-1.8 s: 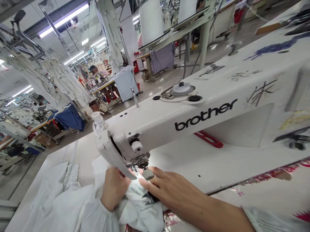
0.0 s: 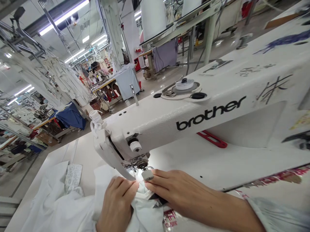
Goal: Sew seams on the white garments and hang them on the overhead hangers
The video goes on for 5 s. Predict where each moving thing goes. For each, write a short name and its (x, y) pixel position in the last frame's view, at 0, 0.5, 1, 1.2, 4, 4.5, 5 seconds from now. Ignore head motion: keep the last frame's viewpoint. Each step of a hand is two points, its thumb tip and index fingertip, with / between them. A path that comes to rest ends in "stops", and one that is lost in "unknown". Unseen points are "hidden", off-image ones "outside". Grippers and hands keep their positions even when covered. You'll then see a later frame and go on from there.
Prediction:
white garment with patterned panel: (82, 206) (81, 201) (80, 203) (80, 204) outside stops
black thread snips: (158, 200) (154, 189) (154, 188) (154, 190) hidden hidden (119, 215)
left hand: (130, 188)/(142, 184) (123, 178)/(133, 182) (123, 178)/(131, 189) (124, 178)/(132, 187) unknown
right hand: (161, 185)/(147, 189) (162, 182)/(153, 187) (161, 182)/(155, 188) (160, 182)/(152, 187) unknown

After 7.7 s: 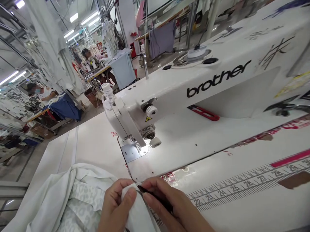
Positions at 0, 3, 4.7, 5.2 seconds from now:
white garment with patterned panel: (80, 203) (90, 201) (95, 173) (95, 179)
black thread snips: (156, 198) hidden (155, 166) (154, 166)
left hand: (134, 188)/(136, 188) (158, 191)/(157, 197) unknown

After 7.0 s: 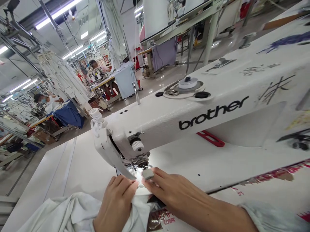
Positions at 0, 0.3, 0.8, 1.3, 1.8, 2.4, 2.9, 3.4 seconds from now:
white garment with patterned panel: (80, 213) (79, 213) (76, 210) (76, 210) (64, 221) outside outside outside
black thread snips: (156, 202) (155, 200) (149, 188) (149, 186) (151, 187) outside outside (84, 228)
left hand: (127, 187)/(141, 184) (129, 186)/(140, 181) (125, 178)/(135, 179) (122, 178)/(132, 184) (124, 181)/(137, 181) outside/(80, 202) (65, 213)/(68, 199) outside
right hand: (161, 184)/(145, 184) (163, 184)/(144, 183) (159, 181)/(146, 181) (158, 181)/(149, 183) (159, 183)/(143, 178) (161, 223)/(137, 219) outside outside/(69, 220)

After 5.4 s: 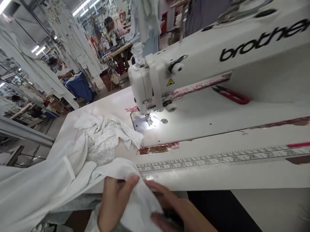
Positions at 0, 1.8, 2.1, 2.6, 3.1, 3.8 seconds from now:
white garment with patterned panel: (80, 171) (74, 167) (82, 167) (87, 162) (85, 165) (86, 165)
black thread snips: (170, 217) (148, 167) (171, 174) (178, 173) (167, 170) (172, 167)
left hand: (136, 178)/(134, 176) (93, 179)/(99, 176) (146, 161)/(144, 167) (146, 169)/(145, 170) (141, 170)/(148, 168) (144, 170)/(152, 167)
right hand: (158, 213)/(143, 181) (150, 170)/(137, 148) (165, 171)/(151, 149) (169, 172)/(157, 147) (160, 170)/(151, 164) (163, 164)/(157, 160)

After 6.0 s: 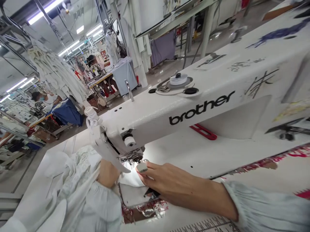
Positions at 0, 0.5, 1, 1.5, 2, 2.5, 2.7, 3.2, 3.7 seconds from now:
white garment with patterned panel: (75, 190) (75, 192) (77, 195) (75, 185) (77, 188) (78, 184) (78, 185) (80, 184) (78, 187)
black thread snips: (152, 193) (153, 192) (153, 194) (148, 191) (153, 189) (149, 186) stops
right hand: (156, 179)/(144, 181) (154, 179)/(140, 179) (151, 178)/(146, 181) (151, 177)/(145, 179) (150, 178)/(143, 178) (154, 172)/(149, 180) (155, 172)/(151, 182) (152, 174)/(148, 179) (154, 173)/(148, 181)

